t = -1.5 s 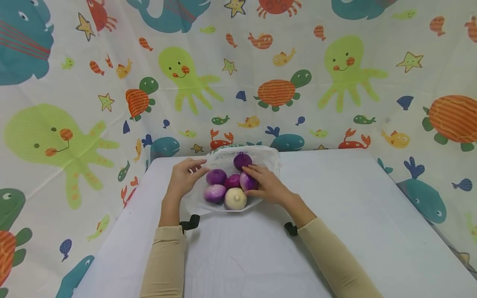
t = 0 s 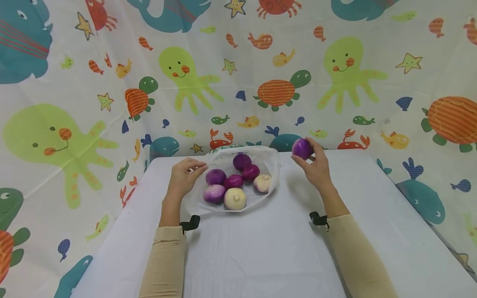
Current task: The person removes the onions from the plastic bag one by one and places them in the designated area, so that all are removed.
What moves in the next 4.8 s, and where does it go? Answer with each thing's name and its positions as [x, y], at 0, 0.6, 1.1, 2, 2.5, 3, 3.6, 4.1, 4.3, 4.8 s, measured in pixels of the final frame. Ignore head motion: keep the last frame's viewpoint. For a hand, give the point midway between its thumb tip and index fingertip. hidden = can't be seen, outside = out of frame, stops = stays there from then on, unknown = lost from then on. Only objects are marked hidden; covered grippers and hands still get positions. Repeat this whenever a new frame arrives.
purple onion: [302, 149] [327, 156] [343, 156] [358, 163] stops
right hand: [296, 146] [322, 154] [339, 154] [354, 161] [345, 147] [277, 145] [258, 165] [254, 174] [254, 178] [253, 182]

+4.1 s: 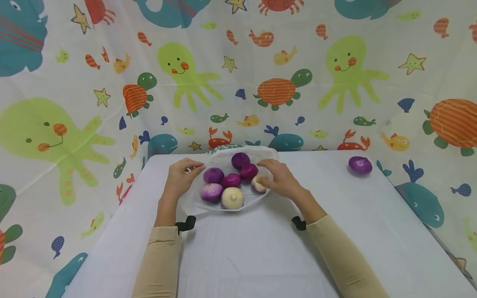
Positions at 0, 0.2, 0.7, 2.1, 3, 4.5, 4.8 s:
small cream and purple onion: [259, 183] [260, 182] [258, 182] [258, 181] [275, 160] [310, 154] [318, 155]
right hand: [253, 174] [252, 178] [251, 181] [253, 183] [268, 160] [306, 153] [315, 154]

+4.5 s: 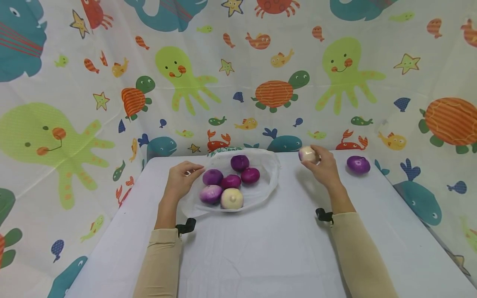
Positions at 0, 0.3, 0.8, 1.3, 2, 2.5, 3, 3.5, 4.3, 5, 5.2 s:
small cream and purple onion: [308, 155] [316, 156] [329, 159] [334, 164] [332, 167] [334, 166] stops
right hand: [304, 153] [312, 154] [328, 157] [333, 162] [331, 164] [332, 163] [334, 163] [334, 162] [324, 155] [302, 146] [297, 147]

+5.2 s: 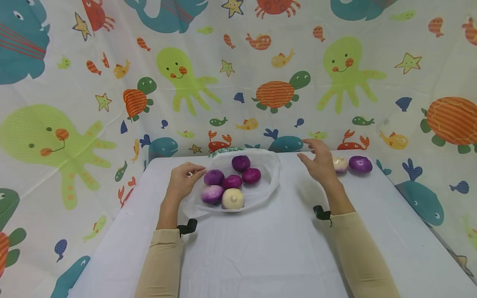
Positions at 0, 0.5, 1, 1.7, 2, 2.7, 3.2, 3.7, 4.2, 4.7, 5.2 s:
right hand: [297, 147] [279, 153] [257, 166] [240, 182] [234, 188] [225, 196] [222, 197] [224, 201] [223, 203] [224, 203] [224, 197]

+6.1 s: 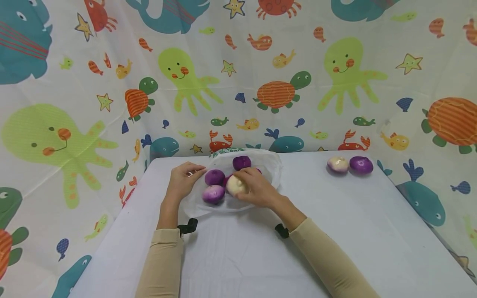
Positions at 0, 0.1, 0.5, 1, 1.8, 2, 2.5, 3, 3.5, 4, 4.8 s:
large cream onion: [237, 185] [238, 183] [245, 173] [255, 164] [270, 154] [274, 151] [289, 147] [295, 147] [304, 151] [309, 153] [313, 157]
right hand: [230, 186] [231, 184] [239, 174] [249, 165] [264, 153] [270, 149] [284, 145] [291, 145] [301, 148] [306, 150] [312, 155]

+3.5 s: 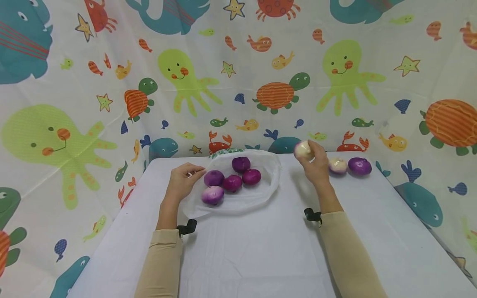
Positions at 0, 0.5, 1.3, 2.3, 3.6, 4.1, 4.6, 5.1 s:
large cream onion: [303, 151] [308, 154] [312, 158] [312, 164] [314, 166] [314, 166] [311, 164] hidden
right hand: [300, 149] [305, 151] [311, 156] [311, 162] [313, 164] [313, 164] [306, 156] [293, 150]

